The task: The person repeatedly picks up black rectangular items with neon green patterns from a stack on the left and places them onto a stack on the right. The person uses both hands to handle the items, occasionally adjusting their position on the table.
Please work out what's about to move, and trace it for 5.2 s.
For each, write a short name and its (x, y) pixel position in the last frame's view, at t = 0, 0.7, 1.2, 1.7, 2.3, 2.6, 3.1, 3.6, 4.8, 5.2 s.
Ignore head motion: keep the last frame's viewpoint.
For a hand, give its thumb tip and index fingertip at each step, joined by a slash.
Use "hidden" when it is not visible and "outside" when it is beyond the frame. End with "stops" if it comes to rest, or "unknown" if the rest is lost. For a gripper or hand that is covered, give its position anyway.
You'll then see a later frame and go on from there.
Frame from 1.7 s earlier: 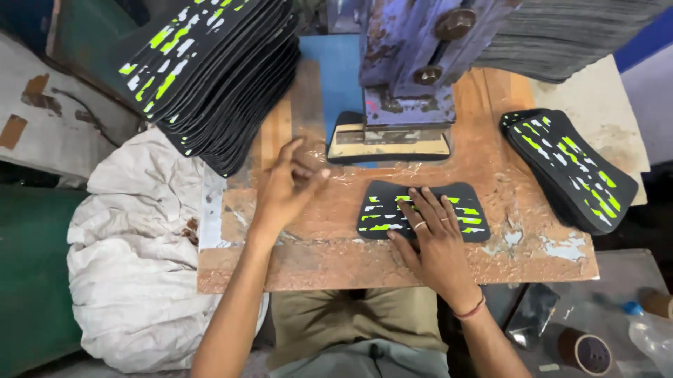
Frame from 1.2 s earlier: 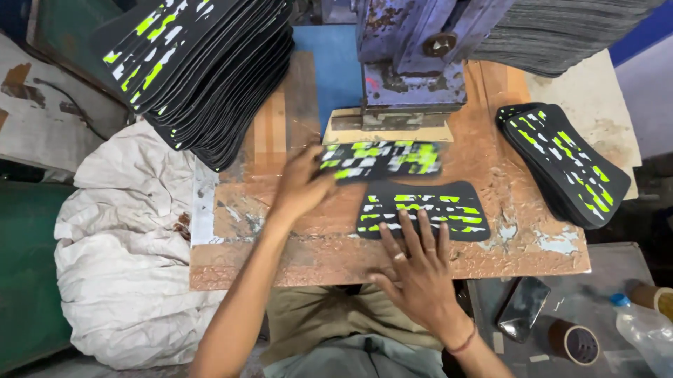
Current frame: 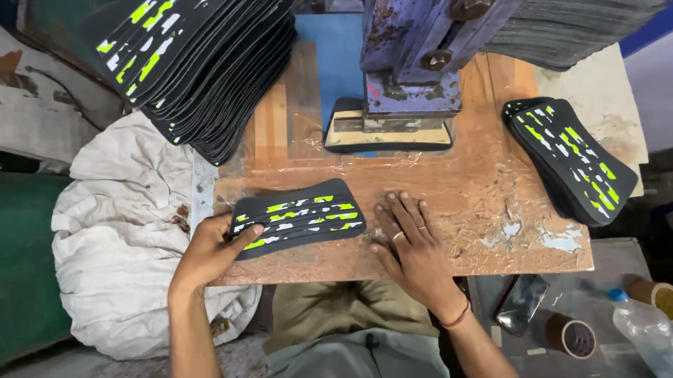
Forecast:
black piece with neon green and white pattern: (298, 218) (166, 11) (166, 11) (166, 11) (166, 11) (166, 11) (166, 11) hidden hidden hidden
black piece with neon green and white pattern: (388, 140) (388, 140) (388, 140) (394, 135) (297, 221) (298, 223) (300, 221) outside stops
black piece with neon green and white pattern: (575, 159) (476, 206) (428, 194) (426, 199) (387, 135) (392, 136) (392, 136) (392, 136) (392, 132) (290, 204)
black piece with neon green and white pattern: hidden (580, 159) (580, 159) (580, 159) (580, 159) (580, 159) (580, 159) (580, 159) (422, 202) (446, 184)
left hand: (260, 230)/(262, 225) (116, 77)/outside (306, 184)/(290, 155) (343, 145)/(333, 114) (260, 225)/(256, 229) (260, 230)/(261, 228) (260, 229)/(262, 225) outside (337, 144)/(324, 107) (241, 243)/(246, 225)
right hand: (373, 247)/(379, 207) (466, 227)/(473, 196) (400, 217)/(409, 187) (393, 228)/(404, 193) (338, 187)/(349, 136) (344, 205)/(354, 157) (379, 245)/(383, 205) (409, 235)/(419, 203) (391, 227)/(406, 188) (395, 243)/(415, 194)

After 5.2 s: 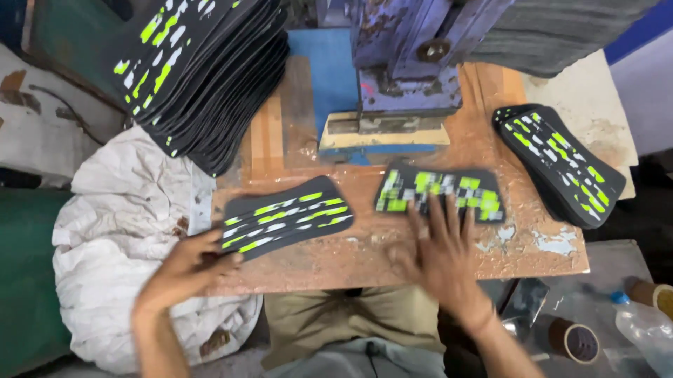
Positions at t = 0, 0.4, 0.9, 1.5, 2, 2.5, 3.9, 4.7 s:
black piece with neon green and white pattern: (286, 217) (290, 223) (287, 228) (156, 36) (175, 38) (175, 38) (175, 38) hidden
black piece with neon green and white pattern: (440, 193) (382, 148) (380, 152) (380, 152) (380, 152) (380, 152) (297, 227) (189, 59)
black piece with neon green and white pattern: (564, 164) (564, 164) (564, 164) (564, 164) (427, 218) (416, 211) (382, 149) (382, 149)
left hand: (238, 258)/(244, 239) (253, 236)/(252, 241) (251, 242)/(255, 240) (138, 65)/(104, 32) (272, 199)/(263, 174) (315, 177)/(289, 138) (264, 241)/(265, 237) (146, 92)/(126, 74)
right hand: (392, 254)/(410, 204) (331, 199)/(342, 152) (368, 256)/(373, 215) (482, 197)/(501, 168) (397, 247)/(411, 210) (384, 236)/(395, 202) (344, 220)/(349, 173) (372, 262)/(376, 222)

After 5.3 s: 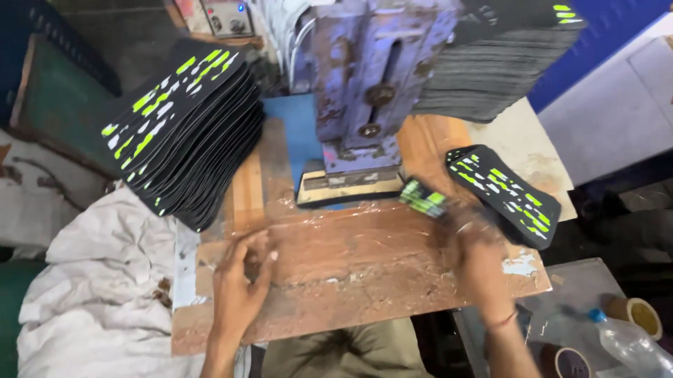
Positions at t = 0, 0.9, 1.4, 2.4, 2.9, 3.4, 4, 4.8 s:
black piece with neon green and white pattern: (350, 193) (358, 185) (286, 293) (167, 117) stops
black piece with neon green and white pattern: (447, 210) (397, 244) (372, 200) (348, 192) stops
left hand: (271, 254)/(263, 232) (313, 199)/(309, 180) (242, 308)/(244, 307) (143, 189)/(7, 147) unknown
right hand: (453, 234)/(452, 211) (374, 278)/(382, 244) (346, 246)/(354, 201) (357, 276)/(358, 240) (357, 284)/(357, 248) (356, 279)/(356, 244) (361, 283)/(362, 256) (471, 212)/(508, 181)

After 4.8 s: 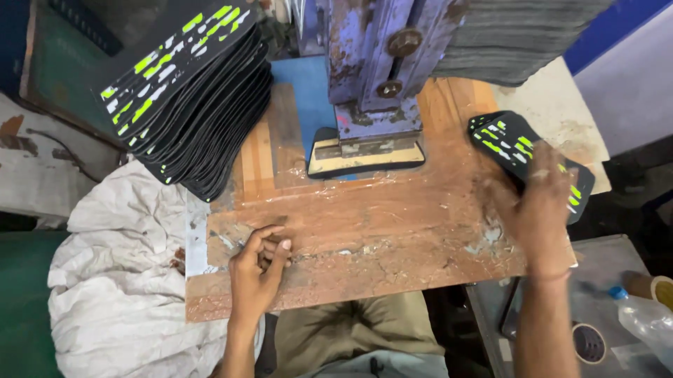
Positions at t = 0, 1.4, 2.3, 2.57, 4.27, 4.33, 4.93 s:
black piece with neon green and white pattern: (366, 162) (366, 160) (285, 246) (292, 244) hidden hidden (139, 72)
black piece with neon green and white pattern: (531, 164) (402, 218) (355, 162) (359, 162) (354, 167) stops
black piece with neon green and white pattern: hidden (529, 164) (529, 164) (529, 164) (380, 231) (372, 231) (389, 225)
left hand: (286, 244)/(281, 229) (321, 176)/(314, 146) (247, 264)/(251, 261) (254, 261)/(257, 260) unknown
right hand: (491, 181)/(535, 146) (370, 268)/(375, 226) (312, 217)/(323, 165) (313, 216)/(322, 169) (373, 249)/(370, 232) (363, 251)/(357, 235) (365, 254)/(374, 223)

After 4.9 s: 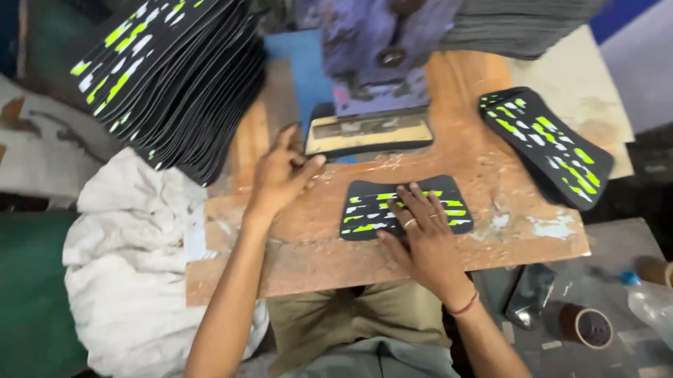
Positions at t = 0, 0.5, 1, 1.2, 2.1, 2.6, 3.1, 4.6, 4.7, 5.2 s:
black piece with neon green and white pattern: (369, 140) (301, 215) (282, 245) (287, 247) (173, 123) (121, 65) (121, 65) (121, 65) (121, 65) hidden
black piece with neon green and white pattern: (405, 209) (436, 207) (361, 145) (361, 150) (361, 150) (361, 150) (361, 150) (288, 235) (289, 240) (61, 61)
black piece with neon green and white pattern: (551, 145) (551, 145) (551, 145) (551, 145) (527, 149) (430, 202) (429, 204) (349, 145) stops
left hand: (319, 162)/(299, 131) (265, 235)/(266, 208) (248, 254)/(250, 251) (251, 256)/(252, 250) unknown
right hand: (379, 238)/(389, 207) (376, 268)/(389, 217) (315, 206)/(323, 158) (325, 225)/(330, 175) (493, 168)/(524, 136) (383, 231)/(396, 196) (385, 226)/(393, 195) (351, 252)/(350, 206) (355, 258)/(354, 215) (355, 250)/(355, 213)

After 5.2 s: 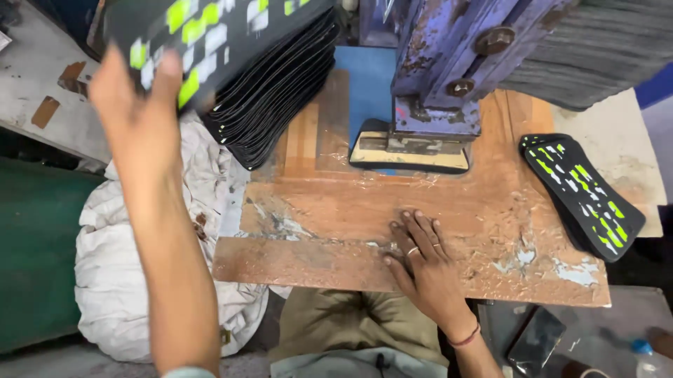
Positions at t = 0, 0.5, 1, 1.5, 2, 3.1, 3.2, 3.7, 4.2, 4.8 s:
black piece with neon green and white pattern: (216, 37) (239, 26) (239, 26) (239, 26) (239, 26) (239, 26) (239, 26) hidden hidden hidden
black piece with neon green and white pattern: (409, 160) (409, 160) (409, 160) (417, 158) (330, 235) (304, 199) (256, 104) (240, 53) stops
black piece with neon green and white pattern: (586, 194) (584, 195) (458, 218) (456, 224) (432, 154) (411, 160) (411, 160) (411, 160) (411, 160) (399, 179)
black piece with neon green and white pattern: hidden hidden (589, 191) (589, 191) (589, 191) (589, 191) (586, 190) (448, 227) (439, 215) (453, 227)
left hand: (180, 61)/(161, 30) (319, 210)/(316, 186) (333, 181)/(315, 149) (368, 168)/(363, 142) (287, 237)/(288, 239) (250, 212)/(246, 211) (211, 140)/(198, 127) (293, 193)/(286, 171) (342, 185)/(319, 147) (349, 198)/(350, 173)
right hand: (389, 258)/(396, 223) (548, 198)/(571, 182) (426, 237)/(442, 207) (414, 256)/(434, 220) (381, 198)/(405, 156) (473, 239)/(489, 208) (532, 208)/(579, 181) (419, 252)/(433, 221) (410, 241)/(421, 212) (398, 281)/(421, 234)

